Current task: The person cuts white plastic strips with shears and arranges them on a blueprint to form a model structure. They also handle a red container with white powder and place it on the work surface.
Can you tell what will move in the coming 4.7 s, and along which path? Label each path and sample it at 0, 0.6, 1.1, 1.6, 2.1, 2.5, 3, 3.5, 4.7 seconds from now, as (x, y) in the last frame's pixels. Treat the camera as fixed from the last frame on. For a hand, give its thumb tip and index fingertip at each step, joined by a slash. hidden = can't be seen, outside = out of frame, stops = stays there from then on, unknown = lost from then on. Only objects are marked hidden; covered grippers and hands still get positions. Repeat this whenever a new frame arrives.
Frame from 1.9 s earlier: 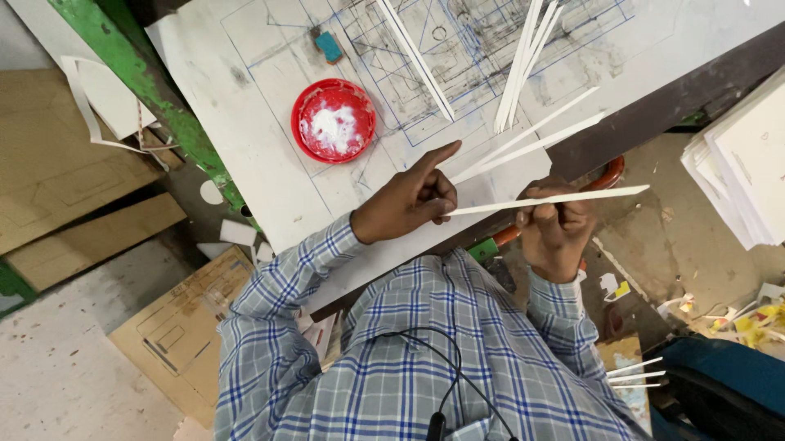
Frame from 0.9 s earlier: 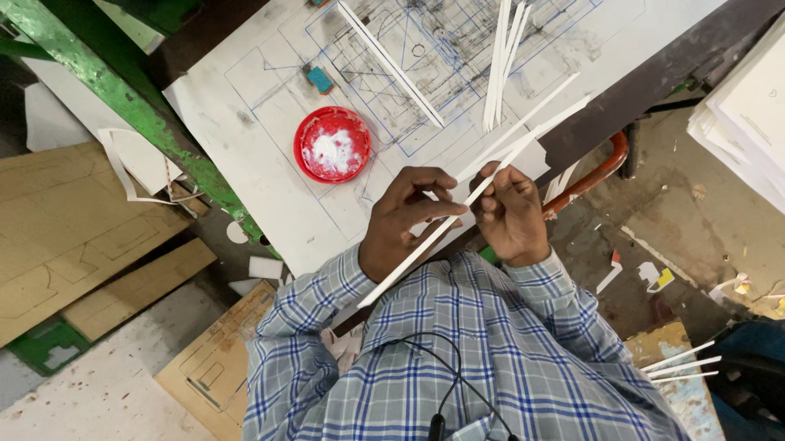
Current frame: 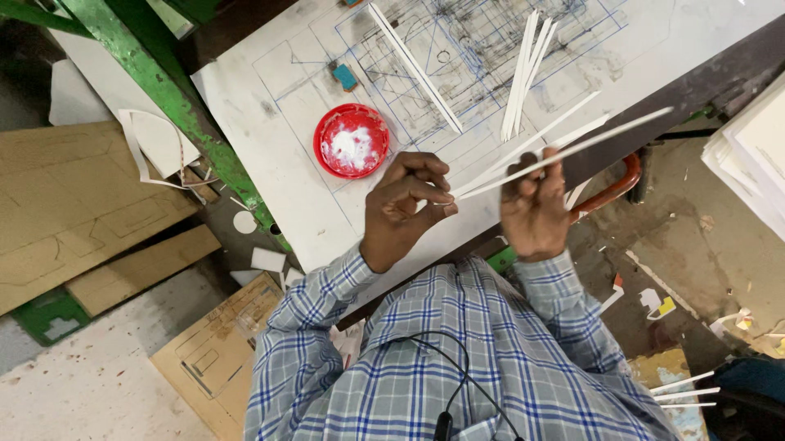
narrow white plastic strip: (562, 154) (495, 215) (494, 206) (495, 161) (424, 148) (377, 58) (447, 64) (458, 69) (453, 43)
left hand: (455, 211)/(449, 200) (477, 223)/(475, 183) (484, 239)/(485, 223) (463, 238)/(444, 233) (404, 152)/(368, 102) (335, 22)/(302, 2) (401, 12)/(403, 14) (424, 19)/(422, 20) (437, 26)/(417, 8)
right hand: (566, 171)/(552, 157) (528, 165)/(535, 167) (521, 165)/(527, 170) (528, 114)/(534, 117) (459, 152)/(456, 139) (509, 86)/(500, 59) (529, 105)/(509, 83) (532, 105)/(516, 89) (532, 113)/(505, 106)

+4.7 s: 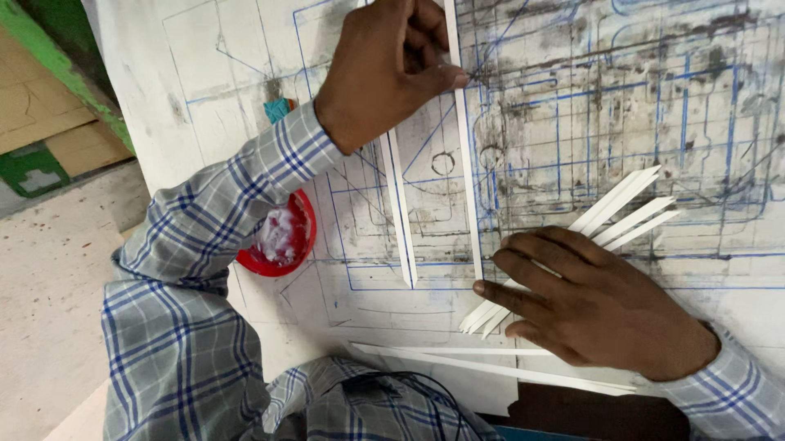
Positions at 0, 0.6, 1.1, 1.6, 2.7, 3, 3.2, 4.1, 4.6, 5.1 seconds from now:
narrow white plastic strip: (464, 137) (465, 132) (464, 128) (465, 130) (464, 130) (464, 128) (463, 128) (465, 137) (443, 194) (443, 194)
left hand: (465, 74)/(437, 30) (463, 78)/outside (451, 46)/outside (464, 80)/outside (439, 15)/outside outside outside (480, 260)/(472, 158) (451, 291)/(452, 208) (350, 357)/(346, 318)
right hand: (506, 332)/(485, 283) (507, 323)/(485, 277) (508, 323)/(484, 279) (509, 335)/(486, 280) (507, 332)/(484, 280) (509, 330)/(486, 280) (509, 330)/(485, 279) (517, 325)/(496, 276) (623, 198)/(672, 156) (469, 390)/(483, 376)

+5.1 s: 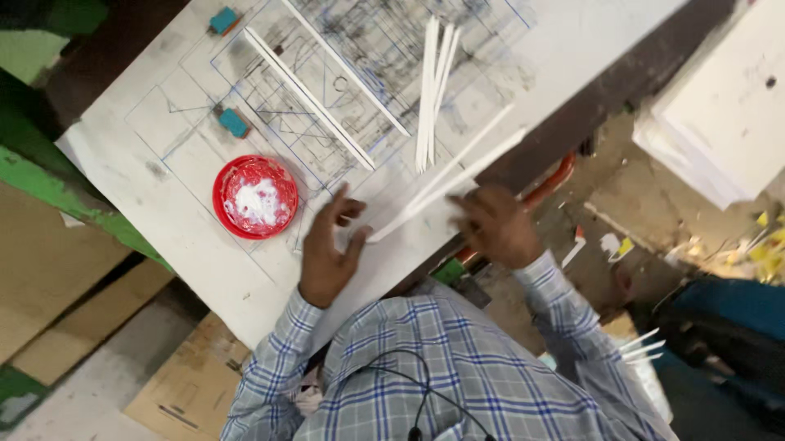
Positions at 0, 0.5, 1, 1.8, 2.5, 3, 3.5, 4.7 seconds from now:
long white plastic strip: hidden (437, 197) (473, 223) (425, 228) (371, 299) (434, 251) (578, 247) (472, 279)
left hand: (369, 228)/(346, 182) (273, 240)/(228, 203) (286, 230)/(240, 197) (261, 224)/(240, 202) (394, 279)/(385, 271) (384, 332)/(392, 333) (439, 268)/(418, 255) (515, 298)/(523, 287)
right hand: (461, 215)/(458, 190) (410, 247)/(410, 219) (469, 229)/(464, 223) (439, 209)/(434, 200) (409, 233)/(397, 228) (493, 190)/(478, 184) (524, 290)/(508, 259) (539, 262)/(553, 261)

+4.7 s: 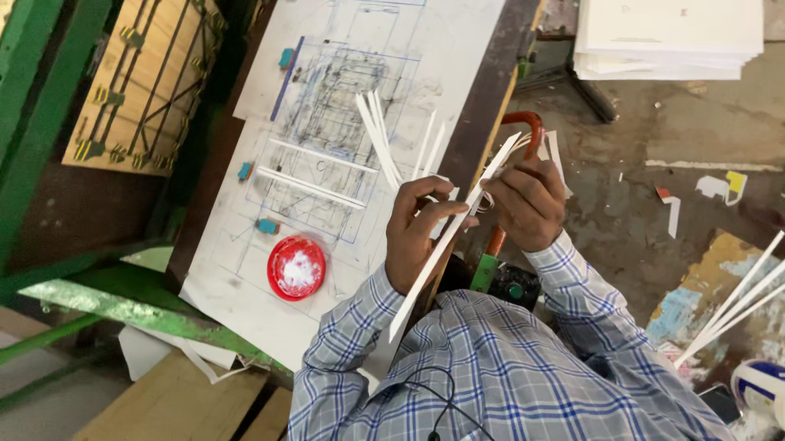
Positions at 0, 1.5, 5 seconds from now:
long white plastic strip: (449, 233) hidden (365, 53)
left hand: (476, 222)/(465, 205) (315, 207)/(248, 189) unknown
right hand: (494, 191)/(490, 178) (367, 104)/(366, 97) (414, 54)/(419, 44)

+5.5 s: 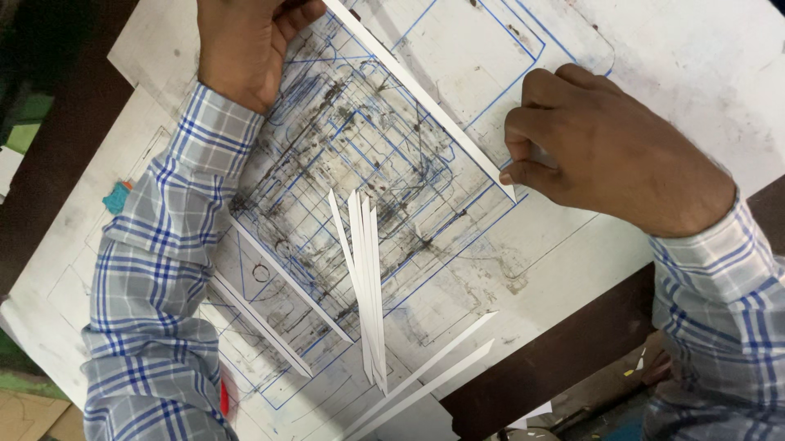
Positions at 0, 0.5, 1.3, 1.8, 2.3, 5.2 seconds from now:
long white plastic strip: (417, 93) (418, 89) (429, 91) (420, 79) stops
right hand: (505, 178)/(531, 160) (505, 179)/(529, 159) (518, 172)/(535, 151) (520, 170)/(533, 146) (522, 168)/(537, 144) (515, 167)/(533, 146)

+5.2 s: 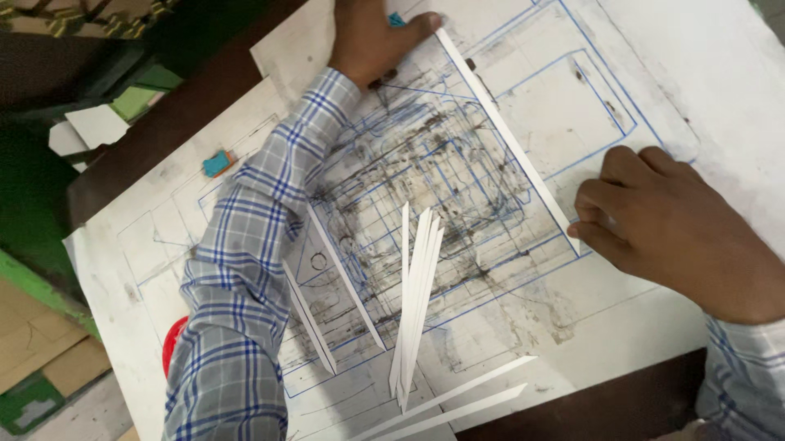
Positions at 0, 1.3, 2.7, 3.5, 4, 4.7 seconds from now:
long white plastic strip: (508, 140) (525, 146) (420, 419) stops
pointed white plastic strip: (442, 416) (442, 416) (442, 416) (442, 416) (425, 418) (435, 427)
left hand: (434, 21)/outside (457, 44)/outside (360, 62)/outside outside/(115, 438) outside/(98, 440) (218, 418)/(166, 387)
right hand: (578, 235)/(600, 220) (575, 257)/(583, 225) (581, 150)/(609, 156) outside outside outside

